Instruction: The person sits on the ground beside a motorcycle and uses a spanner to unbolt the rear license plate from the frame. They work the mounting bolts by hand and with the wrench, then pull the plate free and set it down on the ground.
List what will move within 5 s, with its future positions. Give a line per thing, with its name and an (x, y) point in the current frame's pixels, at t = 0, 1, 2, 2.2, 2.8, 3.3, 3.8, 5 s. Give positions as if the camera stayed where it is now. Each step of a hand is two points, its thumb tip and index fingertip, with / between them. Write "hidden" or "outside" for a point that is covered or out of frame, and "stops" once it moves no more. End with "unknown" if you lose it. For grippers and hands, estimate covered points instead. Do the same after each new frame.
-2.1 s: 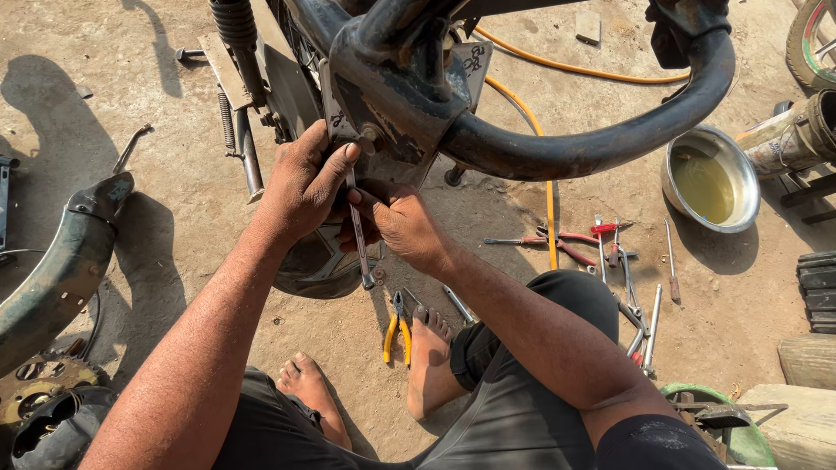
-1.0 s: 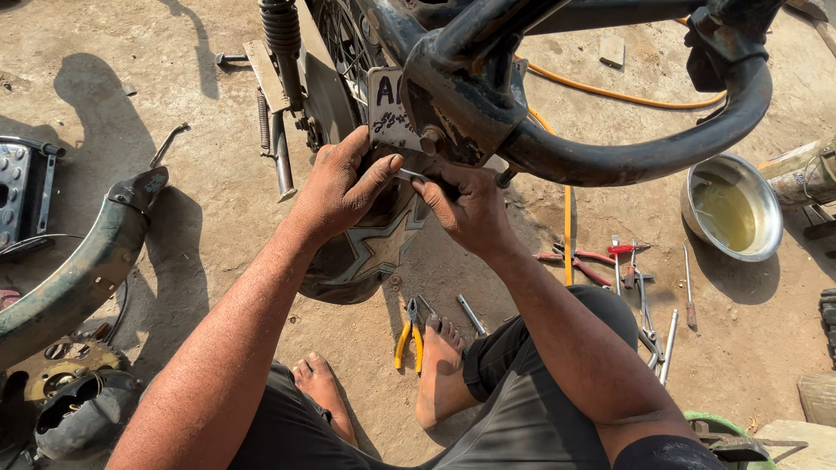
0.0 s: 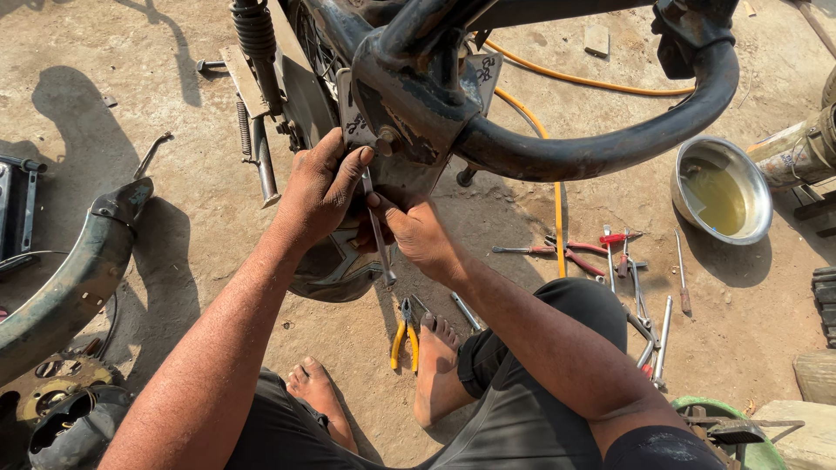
silver ring spanner: (378, 228) (411, 169) (377, 229) (415, 164) (387, 225) (394, 222) (406, 181) (403, 174)
black mud flap with star: (353, 238) (357, 239) (347, 240) (361, 245) (373, 224) (362, 232) (354, 230) (363, 237)
left hand: (368, 152)/(365, 150) (367, 147)/(362, 153) (368, 148)/(365, 148) (367, 145)/(366, 149) (404, 136)/(393, 130) (392, 141)/(382, 140) (378, 146)/(364, 150) (345, 143)/(358, 152)
right hand: (376, 198)/(362, 207) (403, 179)/(412, 153) (371, 195)/(362, 209) (409, 171)/(415, 157) (388, 178)/(371, 183) (395, 182)/(379, 188) (403, 178)/(395, 168) (404, 173)/(404, 155)

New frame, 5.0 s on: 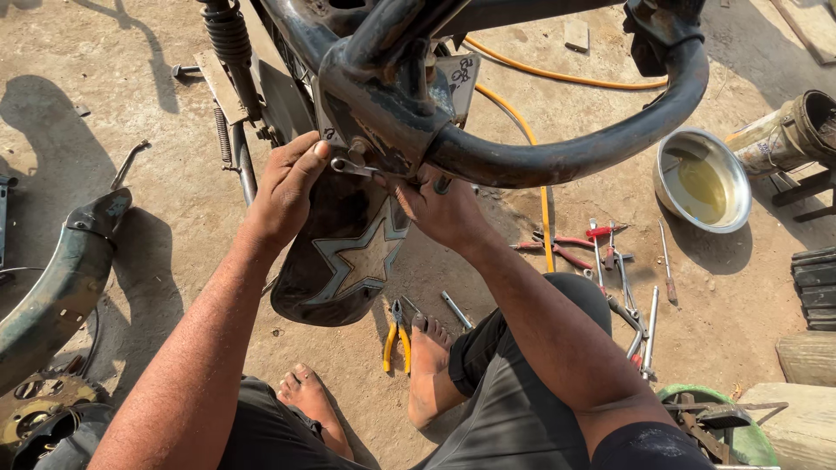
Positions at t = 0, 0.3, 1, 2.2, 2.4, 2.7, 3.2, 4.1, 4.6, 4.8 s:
silver ring spanner: (385, 178) (369, 201) (386, 186) (401, 177) (384, 206) (370, 217) (362, 222) (395, 201) (368, 218) (414, 163)
black mud flap with star: (347, 243) (322, 242) (333, 237) (338, 230) (335, 229) (332, 230) (341, 235) (333, 230) (346, 225) (356, 221)
left hand: (325, 148)/(339, 157) (308, 184)/(334, 149) (317, 173)/(337, 146) (321, 161)/(338, 144) (322, 167)/(345, 138) (331, 164)/(352, 135) (331, 169)/(347, 137) (328, 154)/(344, 132) (333, 161)/(353, 129) (335, 152)/(352, 133)
right hand: (386, 177)/(386, 159) (366, 202)/(366, 205) (379, 188)/(380, 187) (390, 175)/(398, 174) (373, 192)/(367, 202) (369, 192)/(355, 211) (368, 197)/(345, 208) (381, 189)/(385, 200) (371, 193)/(356, 205) (400, 166)/(402, 160)

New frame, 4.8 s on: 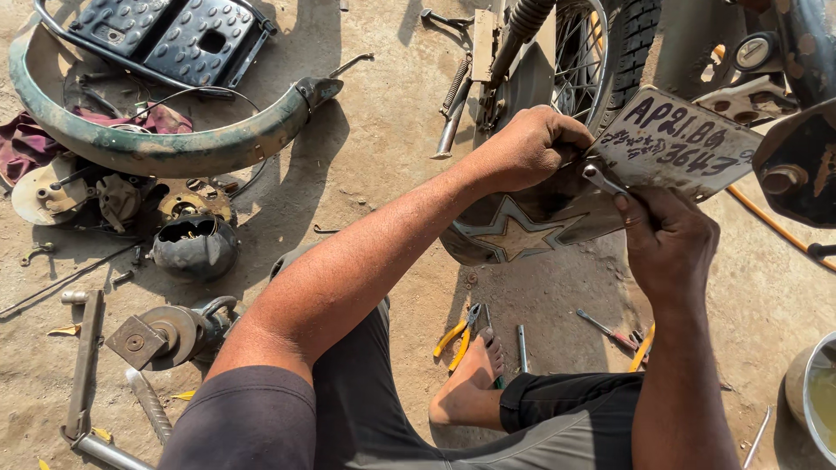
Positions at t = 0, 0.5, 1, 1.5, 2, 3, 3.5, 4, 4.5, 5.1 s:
silver ring spanner: (631, 204) (620, 210) (549, 220) (605, 216) (569, 229) (630, 197) (615, 208) (597, 216) (591, 212) (531, 219)
black mud flap with star: (536, 219) (530, 218) (532, 220) (528, 213) (510, 219) (522, 222) (523, 224) (530, 213) (534, 213) (546, 216)
left hand: (564, 153)/(590, 146) (559, 149)/(580, 146) (568, 155)/(599, 143) (559, 144)/(586, 140) (564, 157)/(584, 149) (545, 162)/(589, 151) (572, 163)/(578, 156) (554, 156)/(561, 151) (539, 140)/(561, 130) (554, 157)/(573, 151)
right hand: (618, 199)/(618, 194) (611, 203)/(611, 205) (573, 204)/(539, 203) (598, 203)/(594, 211) (582, 212)/(562, 222) (619, 199)/(631, 196) (607, 202)/(611, 206) (589, 205)/(584, 205) (586, 207)/(583, 199) (554, 205)/(521, 207)

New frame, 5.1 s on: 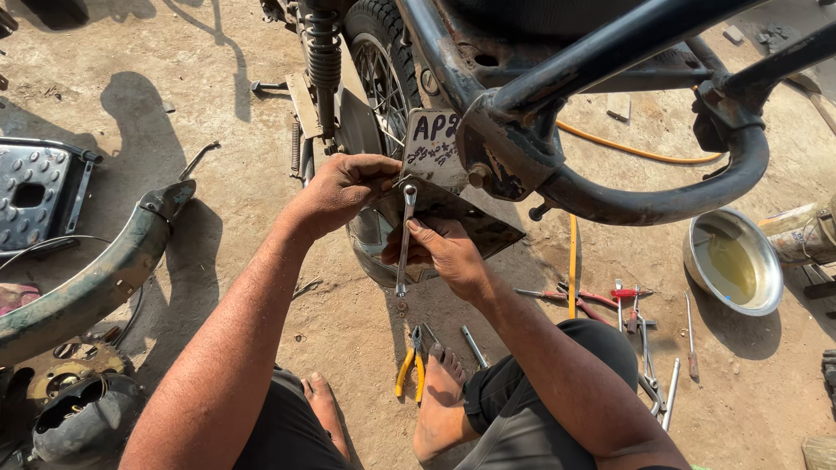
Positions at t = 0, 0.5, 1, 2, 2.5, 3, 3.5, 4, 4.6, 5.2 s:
silver ring spanner: (405, 242) (404, 243) (460, 204) (465, 214) (411, 244) (481, 210) (403, 248) (409, 244) (440, 230) (432, 233)
black mud flap with star: (411, 235) (393, 241) (383, 250) stops
left hand: (393, 184)/(407, 172) (395, 191)/(409, 172) (389, 182)/(407, 165) (407, 197)/(418, 176) (401, 193)/(419, 174) (403, 192)/(415, 174) (405, 192)/(416, 174) (403, 189)/(418, 171) (384, 192)/(413, 162) (401, 178)/(415, 167)
right hand: (417, 222)/(392, 234) (420, 223)/(394, 232) (450, 203)/(454, 195) (425, 200)/(442, 213) (416, 202)/(399, 206) (423, 203)/(434, 209) (416, 200)/(392, 216) (416, 193)/(397, 216) (417, 188)/(415, 207) (419, 190)/(412, 203)

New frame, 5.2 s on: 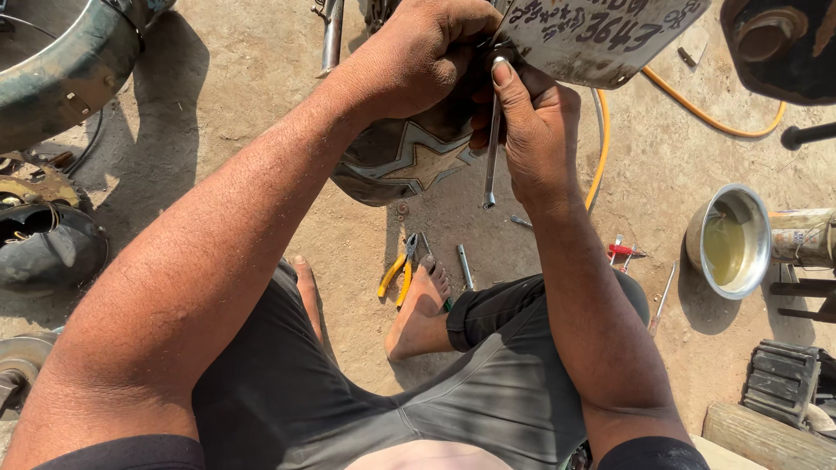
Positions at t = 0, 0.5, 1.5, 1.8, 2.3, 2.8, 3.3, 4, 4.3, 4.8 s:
silver ring spanner: (494, 134) (637, 32) (482, 132) (476, 136) (484, 139) (484, 144) (594, 102) (575, 105) (533, 117) (499, 128)
black mud flap with star: (415, 144) (436, 138) (426, 139) (436, 141) (436, 158) (432, 159) (448, 134) (426, 135) (425, 132) (412, 141)
left hand: (473, 48)/(498, 37) (481, 52)/(488, 49) (469, 42)/(494, 32) (467, 49)/(504, 37) (475, 56)/(492, 50) (478, 55)/(492, 58) (476, 48)/(479, 42) (466, 61)/(474, 53) (453, 61)/(485, 49) (462, 62)/(494, 36)
right hand: (500, 70)/(479, 88) (502, 69)/(530, 71) (498, 62)/(475, 87) (505, 68)/(480, 91) (510, 70)/(489, 83) (504, 70)/(481, 73) (496, 71)/(523, 82) (500, 73)/(515, 87) (497, 72)/(510, 97) (499, 68)/(481, 87)

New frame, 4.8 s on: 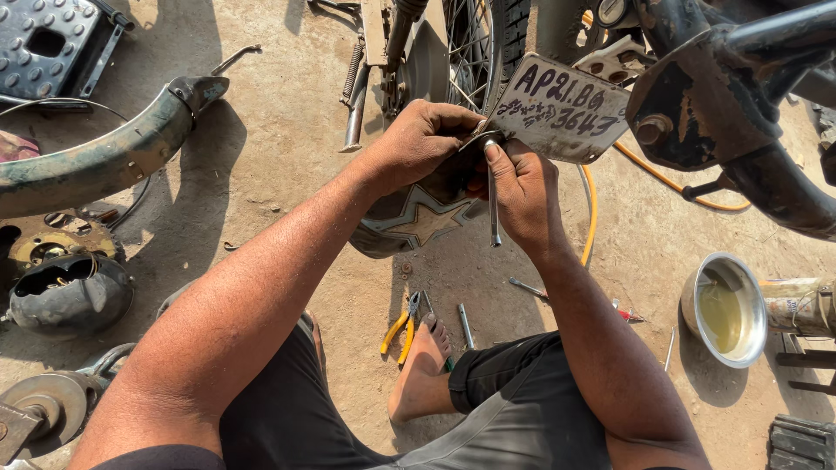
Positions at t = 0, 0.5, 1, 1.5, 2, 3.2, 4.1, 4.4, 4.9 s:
silver ring spanner: (494, 193) (571, 168) (558, 173) (541, 179) (497, 193) (501, 190) (472, 197) (471, 204) (479, 203)
black mud flap with star: (421, 204) (428, 204) (421, 212) (419, 212) (432, 190) (437, 188) (424, 200) (421, 204) (425, 210)
left hand: (463, 142)/(488, 123) (463, 137)/(480, 127) (466, 139)/(475, 140) (458, 133)/(463, 134) (462, 128)/(483, 117) (465, 124)/(487, 113) (463, 141)/(490, 123) (459, 138)/(487, 124) (460, 147)/(485, 125)
right hand: (492, 147)/(478, 161) (489, 152)/(507, 161) (492, 152)/(505, 162) (488, 153)/(501, 162) (487, 150)/(476, 171) (488, 151)/(484, 175) (491, 148)/(471, 160) stops

